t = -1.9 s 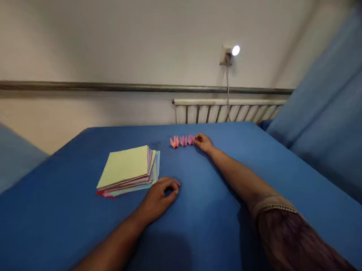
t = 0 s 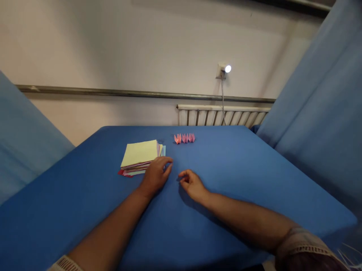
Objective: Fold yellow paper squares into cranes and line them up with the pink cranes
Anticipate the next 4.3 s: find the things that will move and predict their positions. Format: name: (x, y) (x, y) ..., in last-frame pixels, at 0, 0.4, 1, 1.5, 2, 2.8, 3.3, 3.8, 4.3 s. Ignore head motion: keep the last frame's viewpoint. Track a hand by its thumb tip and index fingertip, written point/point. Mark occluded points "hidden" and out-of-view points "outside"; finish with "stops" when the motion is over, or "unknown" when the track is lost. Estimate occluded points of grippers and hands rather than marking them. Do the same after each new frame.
yellow paper square: (140, 153) (140, 153) (144, 149) (144, 149) (144, 150) (143, 150) (155, 150) (184, 168) (185, 164)
left hand: (171, 165)/(173, 163) (145, 163)/(145, 158) (145, 160)/(145, 161) (144, 160)/(143, 162) (140, 159)/(140, 160) (138, 159)/(140, 156) (149, 153)/(146, 149) (181, 169)/(179, 162) (180, 168)/(179, 164)
right hand: (182, 184)/(178, 177) (185, 183)/(180, 178) (184, 185)/(179, 182) (184, 185)/(178, 183) (184, 184)/(178, 183) (184, 185)/(178, 184) (183, 176)/(182, 173) (193, 163)/(194, 164) (195, 160)/(197, 166)

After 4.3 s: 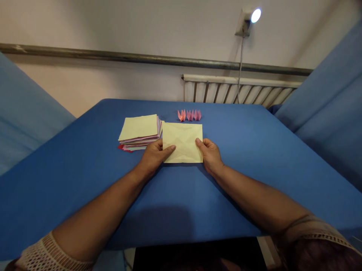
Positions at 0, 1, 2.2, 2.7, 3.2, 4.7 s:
yellow paper square: (183, 143) (195, 158) (193, 154) (193, 159) (193, 160) (189, 149)
left hand: (177, 147)/(177, 143) (184, 169)/(185, 169) (188, 160)/(185, 145) (190, 157)/(189, 159) (190, 160)/(191, 158) (196, 187)/(184, 161)
right hand: (196, 140)/(198, 146) (210, 166)/(206, 164) (203, 159)/(207, 158) (202, 163)/(202, 163) (203, 163)/(206, 169) (195, 173)/(191, 158)

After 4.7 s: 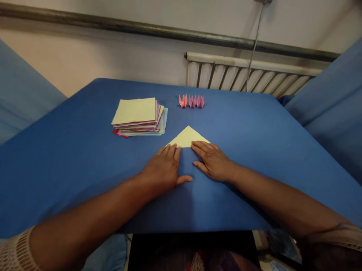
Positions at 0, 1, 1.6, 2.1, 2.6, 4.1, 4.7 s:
left hand: (193, 178)/(182, 150) (198, 168)/(192, 145) (179, 163)/(163, 156) (204, 149)/(198, 134) (195, 167)/(192, 142) (183, 147)/(187, 149) (178, 147)/(180, 148)
right hand: (193, 163)/(190, 147) (206, 149)/(206, 138) (196, 160)/(199, 144) (194, 157)/(194, 150) (193, 154)/(194, 142) (202, 148)/(195, 145) (211, 150)/(194, 138)

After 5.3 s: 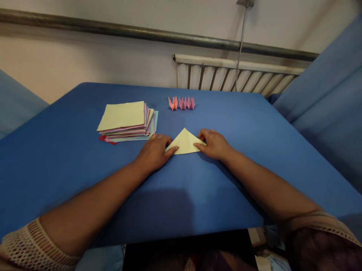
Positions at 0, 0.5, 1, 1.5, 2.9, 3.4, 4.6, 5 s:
left hand: (178, 148)/(174, 145) (180, 150)/(175, 134) (179, 144)/(178, 144) (179, 146)/(178, 147) (183, 170)/(167, 153) (194, 157)/(187, 137) (175, 148)/(169, 134) (174, 146)/(171, 133)
right hand: (195, 145)/(199, 140) (193, 148)/(198, 145) (190, 145)/(190, 145) (191, 143)/(196, 151) (180, 166)/(177, 148) (180, 165)/(178, 145) (198, 142)/(201, 129) (195, 142)/(194, 129)

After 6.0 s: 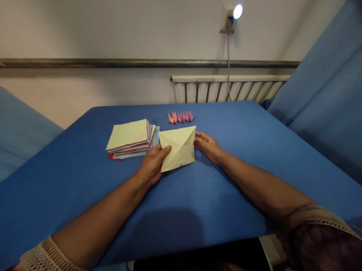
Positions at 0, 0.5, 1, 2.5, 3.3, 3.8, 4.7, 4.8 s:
yellow paper square: (178, 148) (190, 154) (186, 149) (186, 149) (186, 149) (184, 148) (188, 150) (188, 150)
left hand: (175, 147)/(176, 144) (187, 172)/(184, 145) (178, 156)/(178, 148) (197, 169)/(188, 148) (189, 178)/(182, 157) (192, 174)/(187, 156) (183, 163)/(186, 158) (182, 162)/(185, 155)
right hand: (197, 138)/(190, 134) (196, 150)/(198, 133) (196, 148)/(191, 138) (192, 152)/(190, 142) (201, 151)/(200, 139) (193, 150)/(191, 136) (195, 147)/(198, 142) (196, 147)/(198, 143)

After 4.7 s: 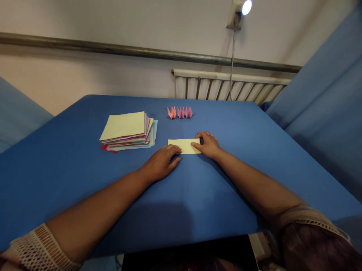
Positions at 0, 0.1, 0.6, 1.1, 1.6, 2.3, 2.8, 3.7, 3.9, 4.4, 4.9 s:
yellow paper square: (185, 146) (185, 146) (189, 155) (184, 150) (184, 149) (184, 147) (181, 147) (185, 148) (184, 147) (182, 147) (186, 147)
left hand: (179, 159)/(183, 154) (179, 159)/(182, 151) (175, 158)/(180, 155) (172, 157)/(176, 146) (172, 154)/(176, 151) (175, 151)/(174, 151) (175, 155)/(180, 141) (187, 170)/(177, 147) (187, 170)/(176, 147) (187, 161)/(176, 141) (191, 162)/(182, 145)
right hand: (193, 144)/(196, 139) (193, 144)/(196, 140) (192, 145)/(189, 148) (200, 149)/(189, 147) (194, 158)/(188, 147) (195, 153)/(197, 151) (185, 158)/(182, 143) (189, 160)/(195, 145) (186, 155)/(190, 139) (189, 151)/(192, 140) (190, 152)/(192, 140)

